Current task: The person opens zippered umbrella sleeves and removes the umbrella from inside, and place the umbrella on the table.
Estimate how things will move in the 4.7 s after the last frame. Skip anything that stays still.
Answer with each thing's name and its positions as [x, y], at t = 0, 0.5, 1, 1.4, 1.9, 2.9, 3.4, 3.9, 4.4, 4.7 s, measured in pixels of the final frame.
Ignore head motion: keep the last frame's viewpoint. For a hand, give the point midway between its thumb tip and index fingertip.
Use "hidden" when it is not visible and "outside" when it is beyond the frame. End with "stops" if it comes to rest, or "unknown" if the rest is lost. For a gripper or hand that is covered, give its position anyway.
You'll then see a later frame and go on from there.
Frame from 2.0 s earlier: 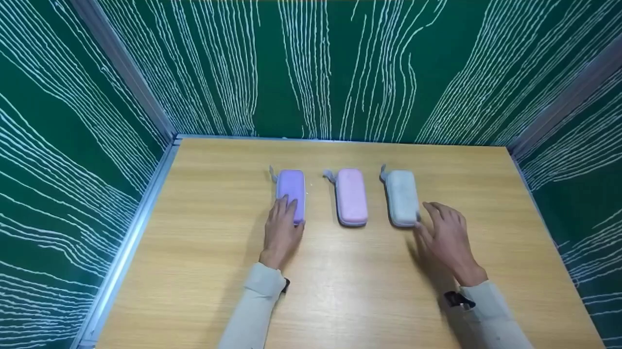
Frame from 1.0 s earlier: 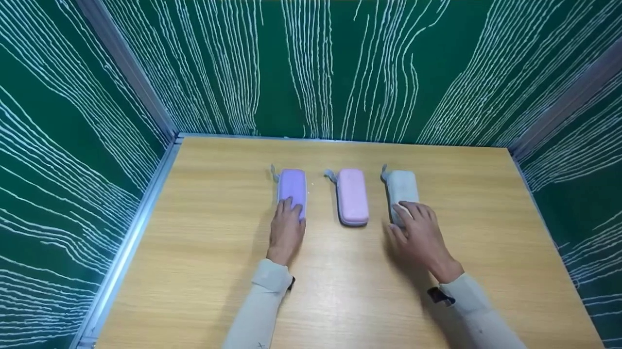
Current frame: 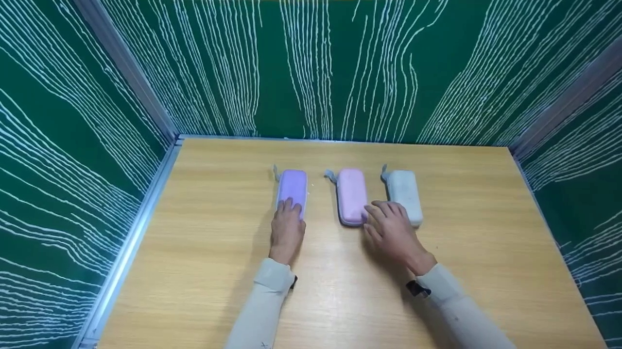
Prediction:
left hand: [314, 212] [314, 210] [313, 209] [311, 206] [309, 207] [305, 212] [301, 213] stops
right hand: [378, 214] [366, 213] [355, 213] [352, 209] [346, 200] [342, 185] [338, 184] [333, 180] [330, 180] [327, 181]

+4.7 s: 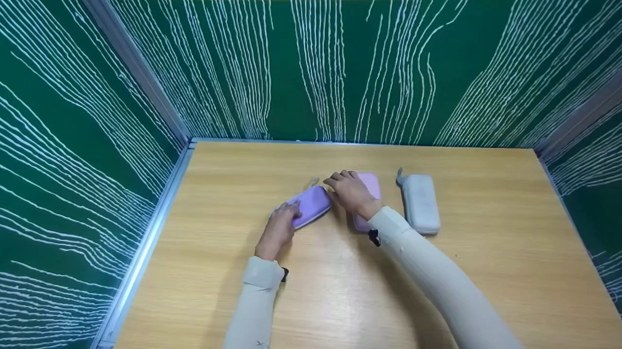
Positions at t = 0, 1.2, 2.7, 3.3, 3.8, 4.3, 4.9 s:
right hand: [340, 185] [335, 191] [336, 199] [340, 197] [347, 200] [353, 202] [355, 207]

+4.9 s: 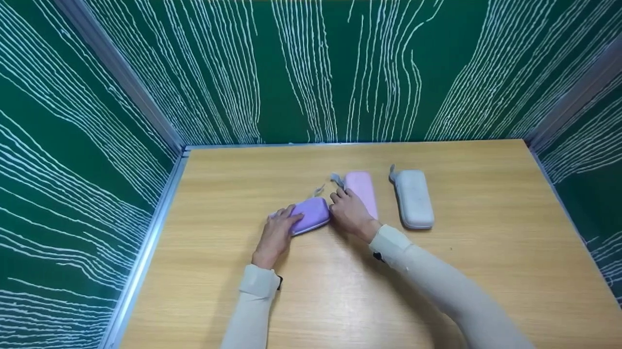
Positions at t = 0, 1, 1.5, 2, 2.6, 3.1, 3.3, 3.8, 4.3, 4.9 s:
left hand: [309, 220] [312, 219] [312, 222] [314, 221] [316, 219] [317, 219] [317, 219] [320, 216] stops
right hand: [349, 206] [349, 206] [348, 207] [345, 208] [342, 211] [339, 212] [339, 212] [336, 215] stops

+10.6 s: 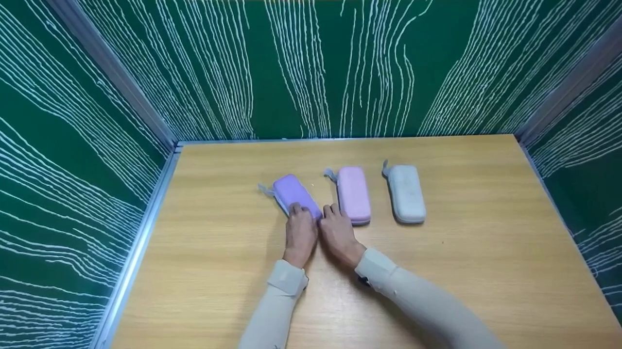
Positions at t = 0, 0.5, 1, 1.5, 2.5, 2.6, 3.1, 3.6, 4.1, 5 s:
purple zippered umbrella case: [297, 201] [297, 202] [297, 202] [298, 202] [295, 208] [295, 209] [294, 211] stops

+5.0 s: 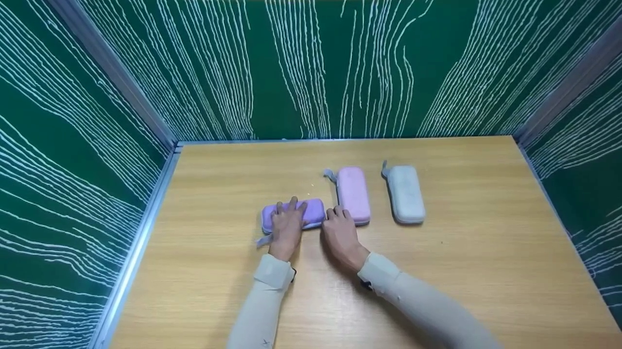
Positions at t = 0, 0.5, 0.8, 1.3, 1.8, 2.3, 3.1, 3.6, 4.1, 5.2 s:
right hand: [342, 220] [341, 219] [339, 218] [335, 217] [335, 218] [336, 217] [338, 216] [333, 218] [331, 218] [321, 223]

